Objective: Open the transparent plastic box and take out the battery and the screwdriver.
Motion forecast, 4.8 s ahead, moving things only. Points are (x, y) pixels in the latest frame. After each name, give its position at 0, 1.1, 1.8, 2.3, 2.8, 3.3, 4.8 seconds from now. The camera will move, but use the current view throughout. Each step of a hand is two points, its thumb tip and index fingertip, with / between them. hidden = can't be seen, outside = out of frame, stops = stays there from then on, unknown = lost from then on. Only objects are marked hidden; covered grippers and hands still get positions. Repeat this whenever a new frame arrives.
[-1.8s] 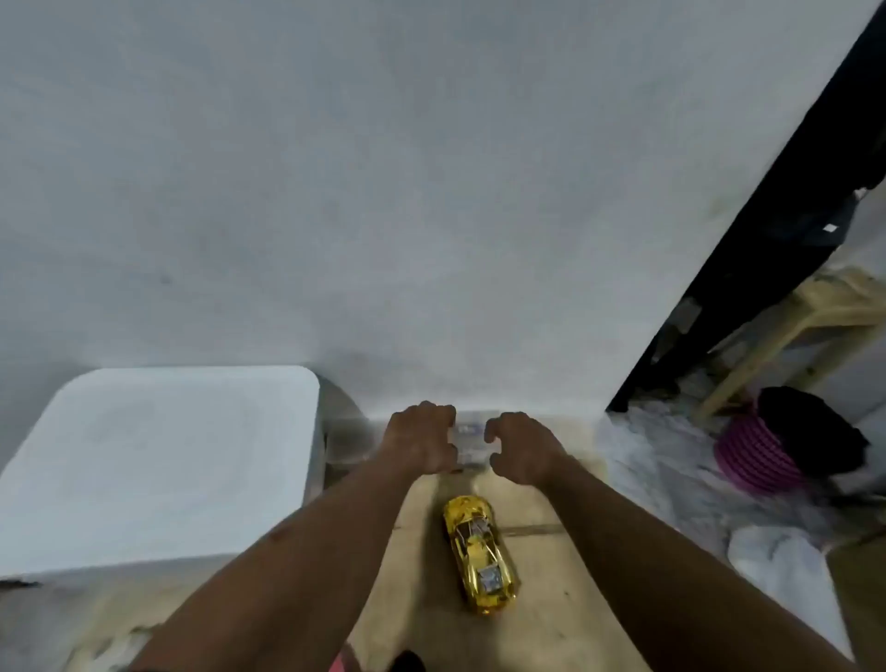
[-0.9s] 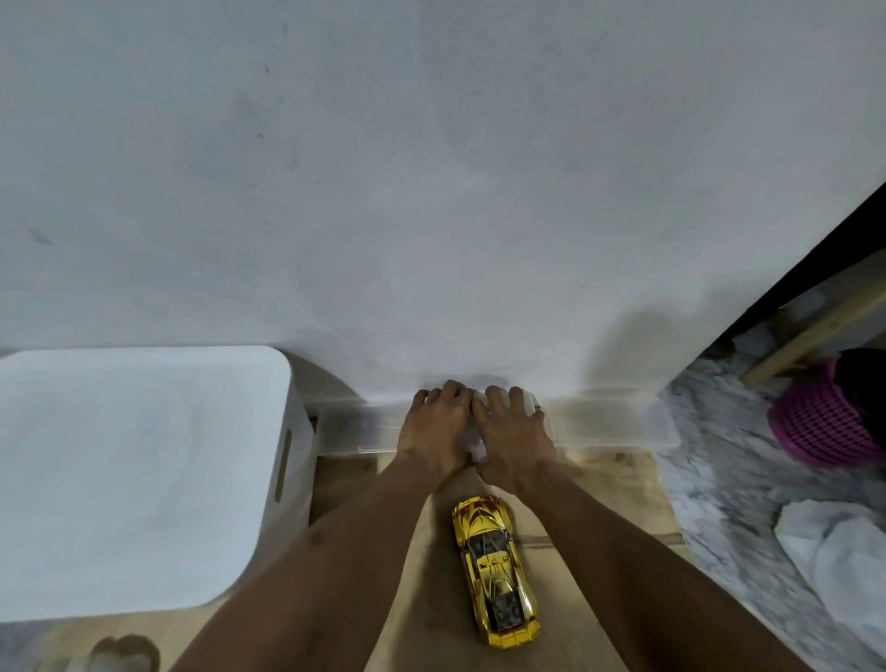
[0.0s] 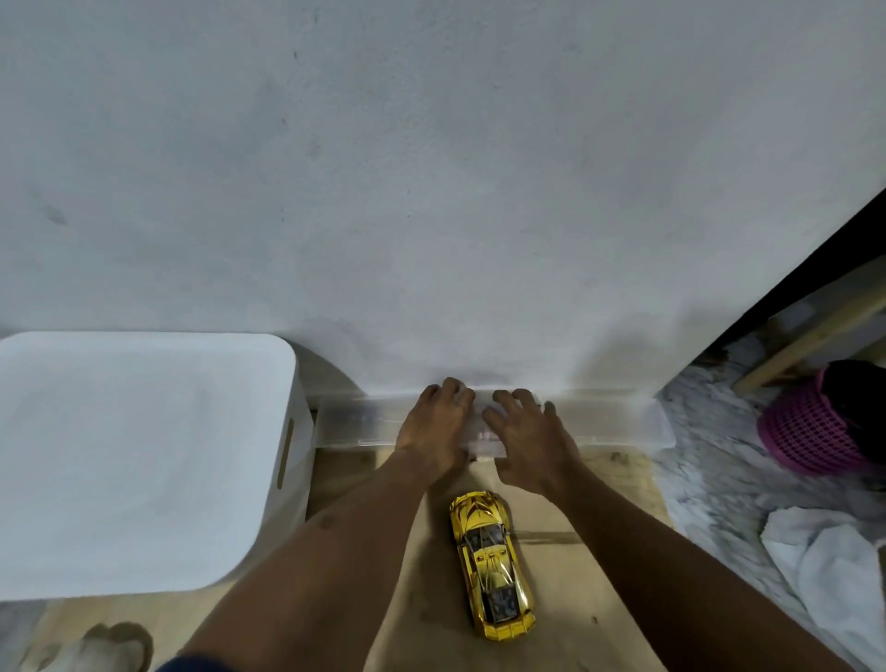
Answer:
small transparent lidded box: (483, 427) (493, 411) (493, 419) (494, 416) (490, 424) (489, 427) (495, 430)
left hand: (474, 450)/(471, 394) (467, 368)/(474, 361) (465, 369)/(465, 372) (466, 373)/(466, 375) (460, 379)/(464, 382) (463, 380)/(462, 381) (448, 451)/(456, 432)
right hand: (500, 462)/(488, 412) (464, 433)/(471, 424) (470, 463)/(465, 448) (448, 437)/(482, 443) (502, 430)/(503, 417) (503, 429)/(495, 423) (547, 533)/(533, 527)

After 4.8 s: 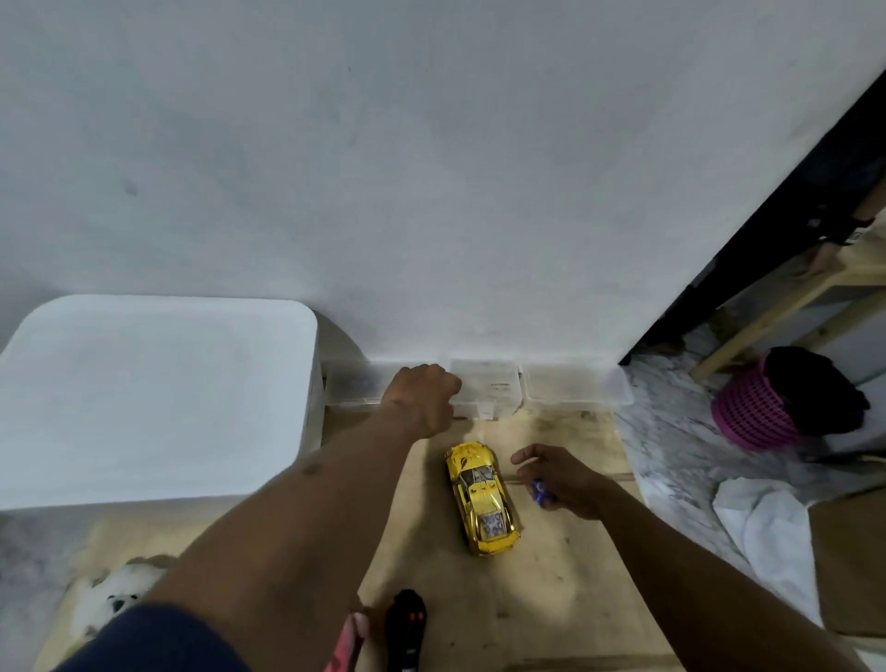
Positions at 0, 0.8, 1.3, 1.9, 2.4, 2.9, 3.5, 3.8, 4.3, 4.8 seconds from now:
slim screwdriver: hidden hidden hidden hidden hidden (377, 389) (374, 405) (386, 402) (417, 396) (541, 454)
long transparent lidded box: (360, 384) (360, 384) (360, 384) (376, 373) (369, 372) (366, 362) (356, 373) (361, 392) (321, 462) (321, 462)
left hand: (446, 403)/(452, 389) (382, 421)/(393, 394) (377, 395)/(383, 357) (369, 378)/(379, 364) (366, 376)/(381, 352) (361, 353)/(379, 333) (363, 356)/(384, 336) (360, 357)/(387, 337) (371, 371)/(392, 334) (473, 486)/(465, 448)
right hand: (528, 474)/(517, 469) (524, 459)/(521, 443) (404, 412)/(406, 371) (403, 406)/(399, 372) (405, 410)/(415, 363) (398, 387)/(394, 385) (396, 405)/(392, 402) (416, 394)/(403, 398) (437, 375)/(435, 374) (522, 417)/(530, 434)

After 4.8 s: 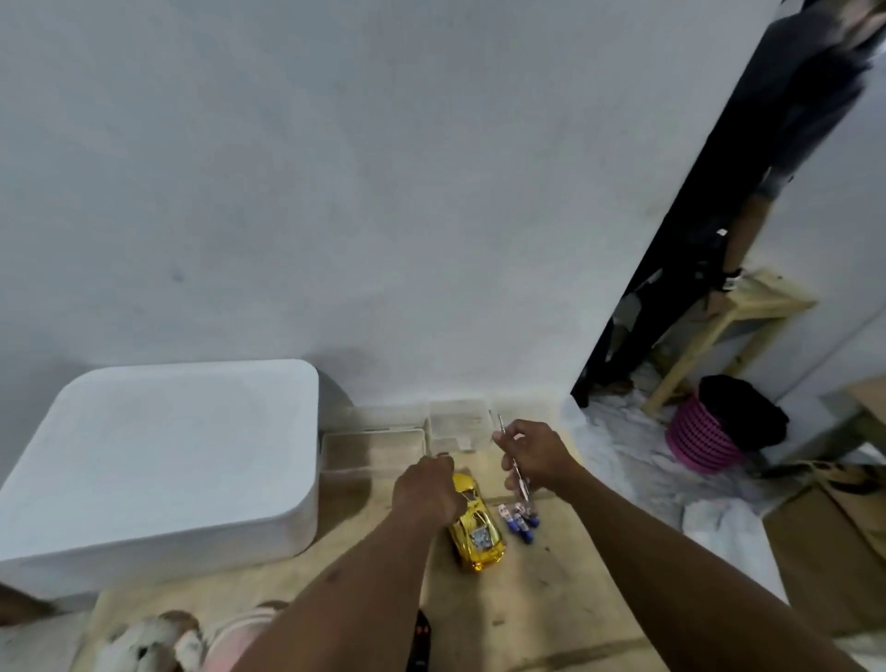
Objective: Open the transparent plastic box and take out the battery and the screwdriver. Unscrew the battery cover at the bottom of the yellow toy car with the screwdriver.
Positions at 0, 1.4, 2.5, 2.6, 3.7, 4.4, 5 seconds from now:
yellow toy car: (473, 522) (430, 474) (430, 468) (430, 469) (425, 463) stops
slim screwdriver: (514, 461) (481, 417) (477, 396) (477, 378) (449, 374) (447, 373) (440, 372)
left hand: (462, 497)/(451, 469) (455, 445)/(462, 425) (425, 442)/(441, 432) (424, 443)/(438, 434) (414, 440)/(427, 428) (418, 439)/(430, 425) (412, 435)/(424, 420)
right hand: (495, 434)/(503, 448) (483, 412)/(477, 414) (471, 410)/(454, 392) (466, 391)/(455, 388) (442, 387)/(439, 383) (440, 386)/(438, 384) (433, 385)/(432, 382)

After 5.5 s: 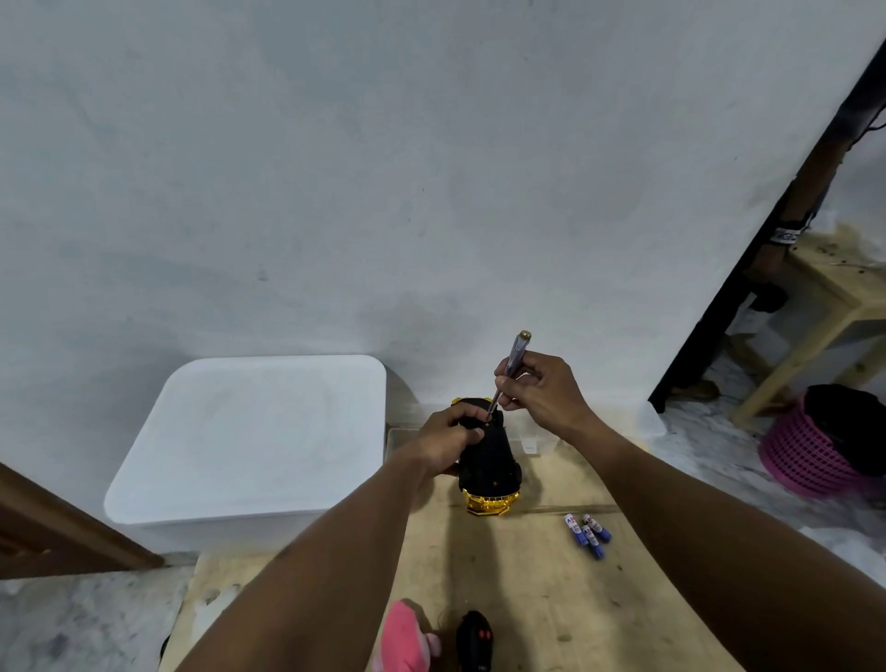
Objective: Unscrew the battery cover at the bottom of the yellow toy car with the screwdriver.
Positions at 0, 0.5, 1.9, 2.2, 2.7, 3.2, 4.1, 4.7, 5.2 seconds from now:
yellow toy car: (487, 457) (486, 456) (477, 450) (478, 451) (481, 446) (482, 450) (471, 459) (463, 463) (469, 452)
slim screwdriver: (511, 369) (504, 371) (505, 364) (501, 366) (507, 363) (501, 366) (497, 387) (496, 398) (492, 384)
left hand: (477, 433)/(491, 419) (475, 435)/(487, 420) (468, 430)/(481, 413) (471, 431)/(483, 414) (474, 426)/(485, 409) (475, 431)/(485, 414) (464, 439)/(476, 423) (458, 443)/(469, 427) (462, 434)/(472, 417)
right hand: (502, 379)/(501, 377) (499, 382)/(496, 380) (496, 377)/(497, 374) (493, 378)/(494, 376) (498, 372)/(500, 371) (492, 376)/(494, 374) (497, 372)/(499, 364) (496, 390)/(498, 396) (496, 378)/(502, 384)

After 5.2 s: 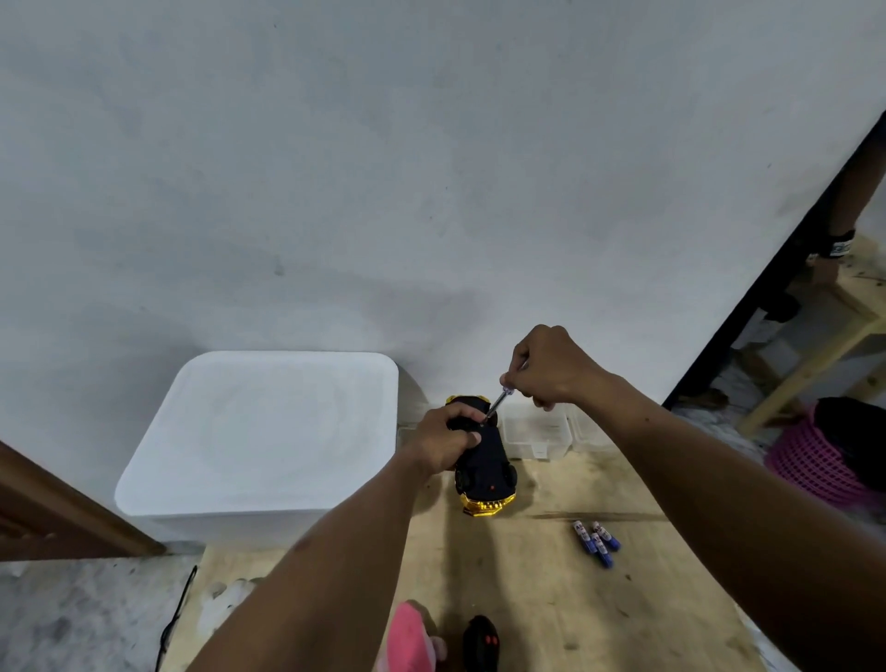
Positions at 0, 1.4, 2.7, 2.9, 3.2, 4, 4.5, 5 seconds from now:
slim screwdriver: (508, 388) (499, 410) (500, 410) (506, 410) (508, 395) (515, 386) (527, 379) (522, 359)
left hand: (475, 437)/(485, 420) (471, 447)/(485, 427) (475, 437)/(489, 420) (477, 432)/(482, 419) (475, 430)/(480, 423) (501, 440)/(495, 427) (494, 437)/(495, 421) (492, 437)/(500, 417)
right hand: (512, 382)/(519, 389) (508, 397)/(522, 405) (512, 392)/(527, 388) (520, 393)/(532, 390) (519, 386)/(537, 393) (514, 396)/(537, 408) (536, 380)/(544, 378) (517, 357)/(515, 355)

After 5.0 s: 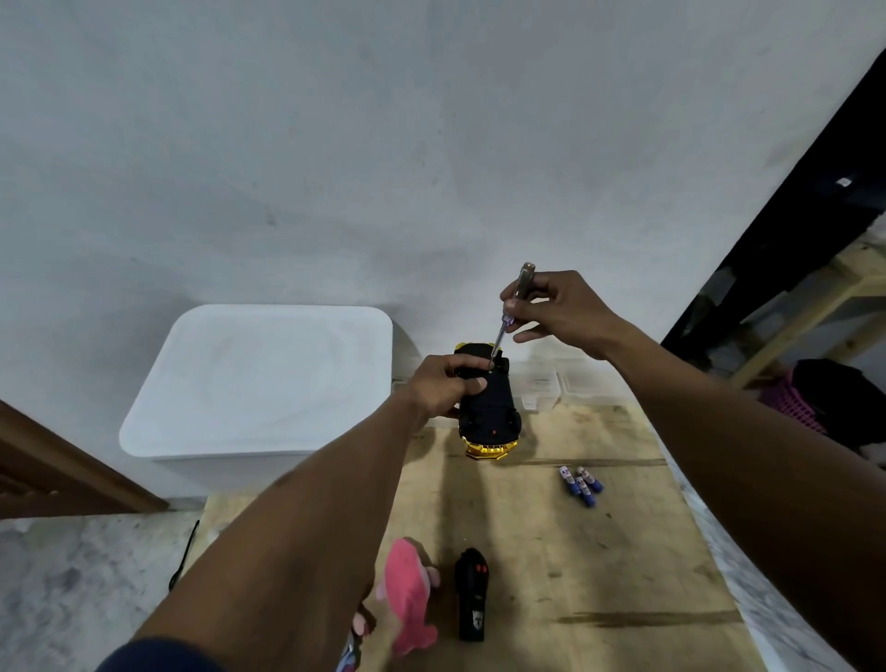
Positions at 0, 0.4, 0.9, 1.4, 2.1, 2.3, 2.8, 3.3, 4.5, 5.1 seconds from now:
slim screwdriver: (514, 308) (504, 310) (506, 308) (504, 317) (509, 343) (507, 347) (506, 349) (507, 351) stops
right hand: (508, 304)/(507, 304) (498, 310)/(498, 309) (499, 311)/(499, 308) (500, 320)/(500, 270) (517, 328)/(538, 320) (513, 334)/(533, 328) (521, 336)/(535, 340) (528, 334)/(537, 334) (518, 339)/(530, 342) (523, 341)/(527, 344)

